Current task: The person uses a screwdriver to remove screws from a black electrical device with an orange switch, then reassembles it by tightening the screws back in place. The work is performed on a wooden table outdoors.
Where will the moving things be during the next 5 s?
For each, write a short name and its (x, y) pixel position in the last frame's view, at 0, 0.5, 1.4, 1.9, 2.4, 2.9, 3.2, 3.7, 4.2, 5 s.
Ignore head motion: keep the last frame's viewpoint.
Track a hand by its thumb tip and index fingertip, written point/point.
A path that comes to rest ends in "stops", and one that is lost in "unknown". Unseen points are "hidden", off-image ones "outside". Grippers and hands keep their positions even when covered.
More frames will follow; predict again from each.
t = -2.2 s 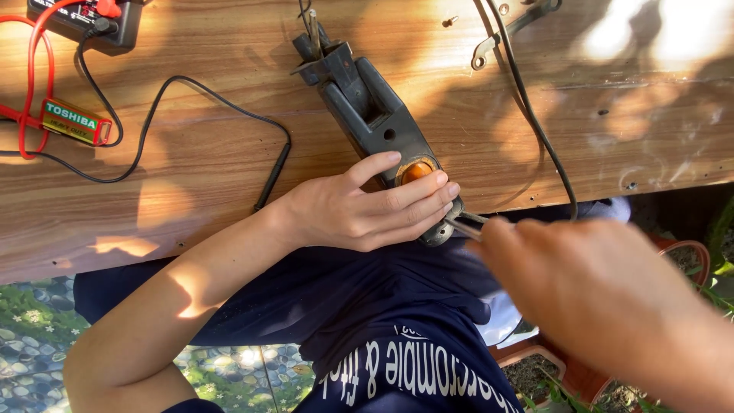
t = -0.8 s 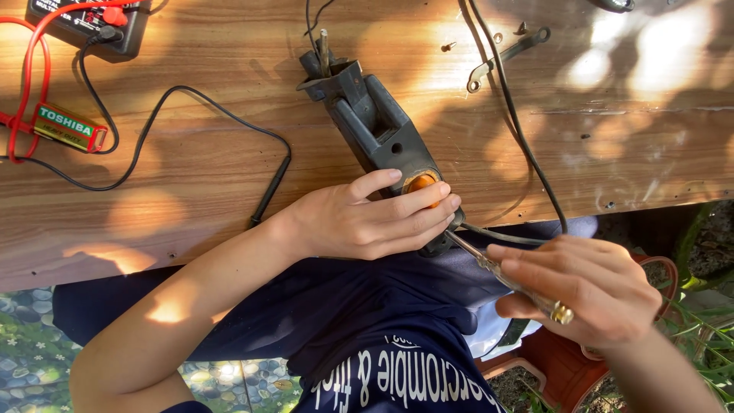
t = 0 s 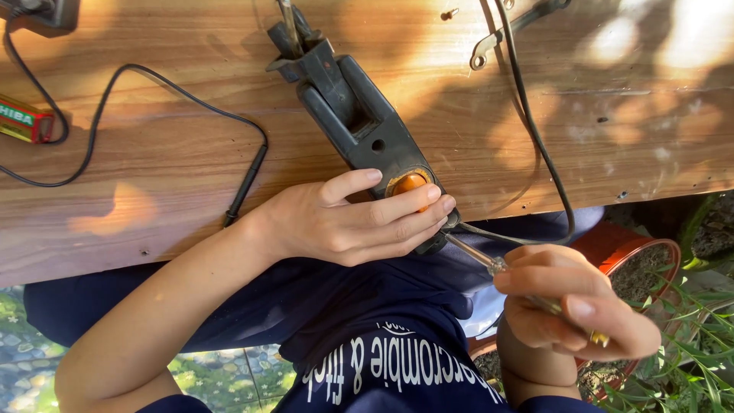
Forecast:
clear screwdriver with brass cap: (522, 285) (515, 273) (502, 278) (501, 289) (506, 278) (513, 275) (515, 274) (522, 269) (502, 293) (507, 273)
right hand: (574, 342)/(590, 304) (549, 328)/(566, 301) (484, 314)/(521, 286) (534, 283)/(518, 290) (528, 280)/(533, 289) (535, 295)/(536, 289) (495, 283)/(542, 293) (499, 271)/(539, 259) (492, 339)/(511, 289) (487, 292)/(530, 279)

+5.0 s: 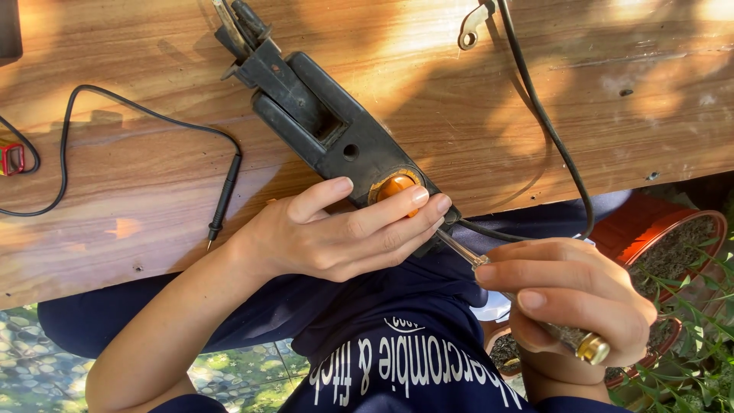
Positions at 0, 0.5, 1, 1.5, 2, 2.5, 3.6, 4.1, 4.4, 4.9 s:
black electrical device with orange knob: (342, 147) (339, 144) (343, 143) (345, 144) (346, 144) (346, 143) (341, 143) (355, 141) (371, 131) (414, 221)
clear screwdriver with brass cap: (510, 287) (518, 280) (522, 274) (514, 291) (507, 301) (515, 298) (558, 308) (505, 305) (471, 259) (499, 260)
left hand: (408, 196)/(444, 210) (405, 193)/(445, 207) (406, 192)/(446, 207) (408, 189)/(448, 207) (407, 197)/(445, 206) (406, 195)/(446, 208) (405, 197)/(446, 211) (418, 215)/(451, 213) (419, 193)/(464, 185) (422, 251)/(519, 189)
right hand: (487, 306)/(536, 297) (524, 310)/(535, 288) (509, 296)/(557, 272) (509, 334)/(596, 291) (513, 337)/(540, 310) (538, 344)/(533, 316) (591, 336)/(566, 303) (460, 291)/(479, 278) (410, 271)/(465, 207) (450, 260)/(490, 215)

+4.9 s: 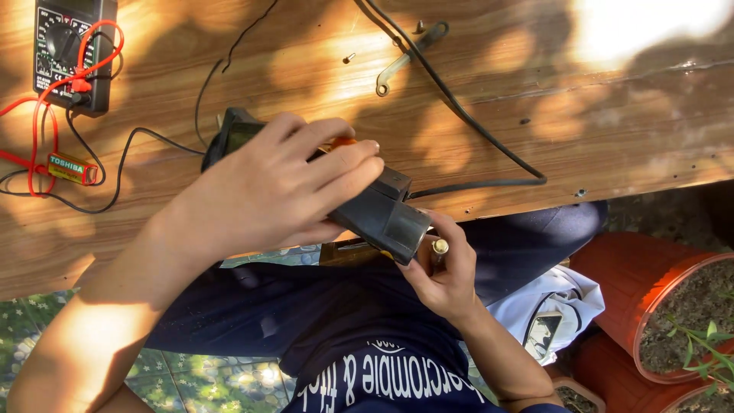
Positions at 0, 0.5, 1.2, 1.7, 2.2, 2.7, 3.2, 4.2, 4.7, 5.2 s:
black electrical device with orange knob: (321, 184) (327, 169) (316, 186) (287, 146) (287, 151) (292, 159) (291, 154) (313, 134) (307, 114) (351, 93)
clear screwdriver with brass cap: (438, 252) (464, 249) (628, 296) (528, 181) (456, 98) (419, 81) (426, 81) (448, 126) (390, 135) (387, 121)
left hand: (341, 216)/(377, 156) (324, 207)/(341, 153) (315, 219)/(368, 166) (347, 199)/(353, 177) (326, 207)/(343, 201) (308, 203)/(310, 196) (300, 190)/(299, 185) (400, 228)/(327, 166) (385, 191)/(344, 159) (415, 197)/(392, 208)
right hand: (401, 255)/(423, 213) (435, 249)/(444, 218) (651, 333)/(606, 276) outside (431, 121)/(437, 82) (404, 83)/(403, 70) (412, 87)/(410, 72) (426, 128)/(422, 118) (386, 144)/(363, 116) (440, 167)/(431, 131)

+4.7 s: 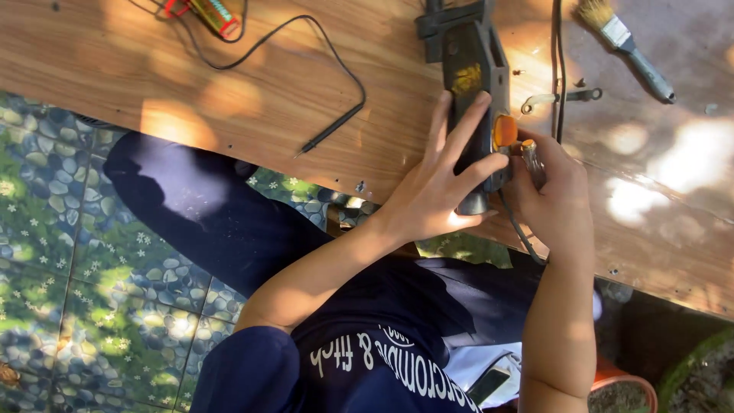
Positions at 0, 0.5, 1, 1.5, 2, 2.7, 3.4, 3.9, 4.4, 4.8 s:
black electrical device with orange knob: (473, 103) (562, 113) (486, 77) (456, 62) (445, 56) (455, 57) (447, 63) (433, 76) (440, 81) (442, 81)
clear screwdriver with brass cap: (532, 161) (542, 149) (552, 137) (685, 121) (648, 113) (711, 163) (639, 173) (508, 159) (491, 153) (486, 159)
small dark screw: (579, 83) (579, 83) (579, 83) (579, 83) hidden hidden (569, 176) (477, 158) (462, 159) hidden
left hand: (483, 203)/(503, 160) (545, 221)/(540, 222) (498, 163)/(499, 97) (463, 180)/(465, 139) (458, 176)/(450, 137) (458, 173)/(458, 138) (452, 168)/(453, 130) (441, 166)/(435, 130) (445, 163)/(442, 126) (445, 164)/(443, 127)
right hand: (521, 166)/(516, 133) (552, 207)/(564, 175) (524, 143)/(525, 129) (662, 111)/(673, 86) (621, 100)/(642, 82) (693, 152)/(665, 157) (585, 177)/(597, 165) (506, 167)/(490, 145) (479, 156)/(473, 137) (473, 164)/(472, 145)

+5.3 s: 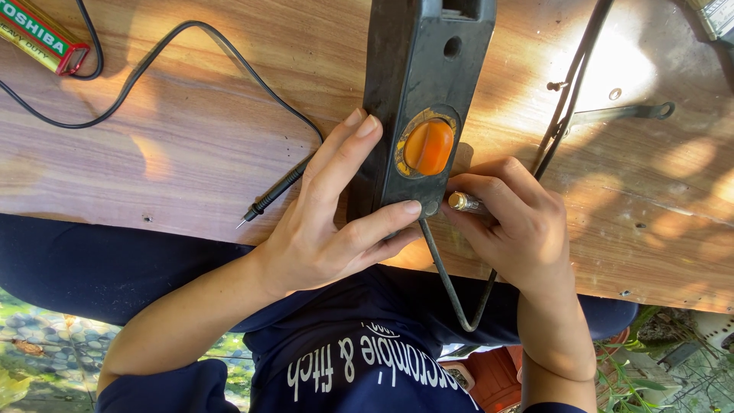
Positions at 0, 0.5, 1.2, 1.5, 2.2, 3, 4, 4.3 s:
black electrical device with orange knob: (422, 103) (414, 108) (401, 122) (397, 134) (410, 130) (403, 131) (396, 133) (396, 136)
clear screwdriver with brass cap: (467, 203) (467, 205) (464, 385) (472, 343) (424, 322) outside (470, 367) (487, 375)
small dark screw: hidden hidden hidden (429, 294) (407, 255) hidden hidden hidden
left hand: (417, 223)/(414, 201) (419, 228)/(407, 201) (407, 254)/(389, 236) (407, 269)/(387, 255) (404, 264)/(389, 258) (411, 266)/(386, 260) stops
right hand: (446, 204)/(454, 184) (462, 206)/(454, 185) (412, 350)/(421, 339) (433, 303)/(442, 289) (413, 262)/(420, 256) outside (421, 367)/(473, 367) (455, 364)/(475, 356)

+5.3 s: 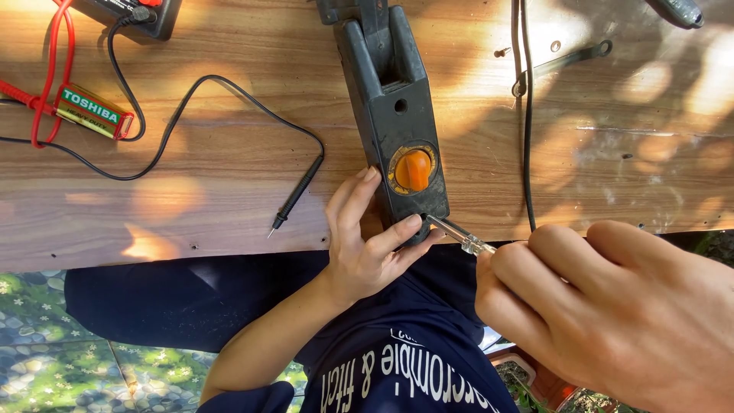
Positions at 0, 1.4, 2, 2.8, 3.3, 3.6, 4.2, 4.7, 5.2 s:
black electrical device with orange knob: (392, 112) (397, 112) (397, 113) (390, 110) (390, 110) (388, 114) (385, 113) (401, 107) (379, 123)
clear screwdriver with brass cap: (487, 250) (466, 244) (477, 234) (489, 261) (498, 251) (499, 247) (496, 244) (504, 243) (507, 225)
left hand: (435, 224)/(415, 216) (436, 223)/(425, 213) (432, 224)/(422, 216) (433, 221)/(424, 213) (432, 218)/(426, 210) (432, 217)/(426, 212) (430, 216)/(424, 215) (434, 219)/(430, 204) (377, 208)/(399, 195)
right hand: (520, 302)/(508, 266) (486, 287)/(513, 264) (484, 258)/(543, 274) (455, 287)/(493, 249) (495, 272)/(516, 259) (496, 266)/(515, 259) (517, 290)/(507, 268) (475, 250)/(513, 226) (519, 232)/(532, 216)

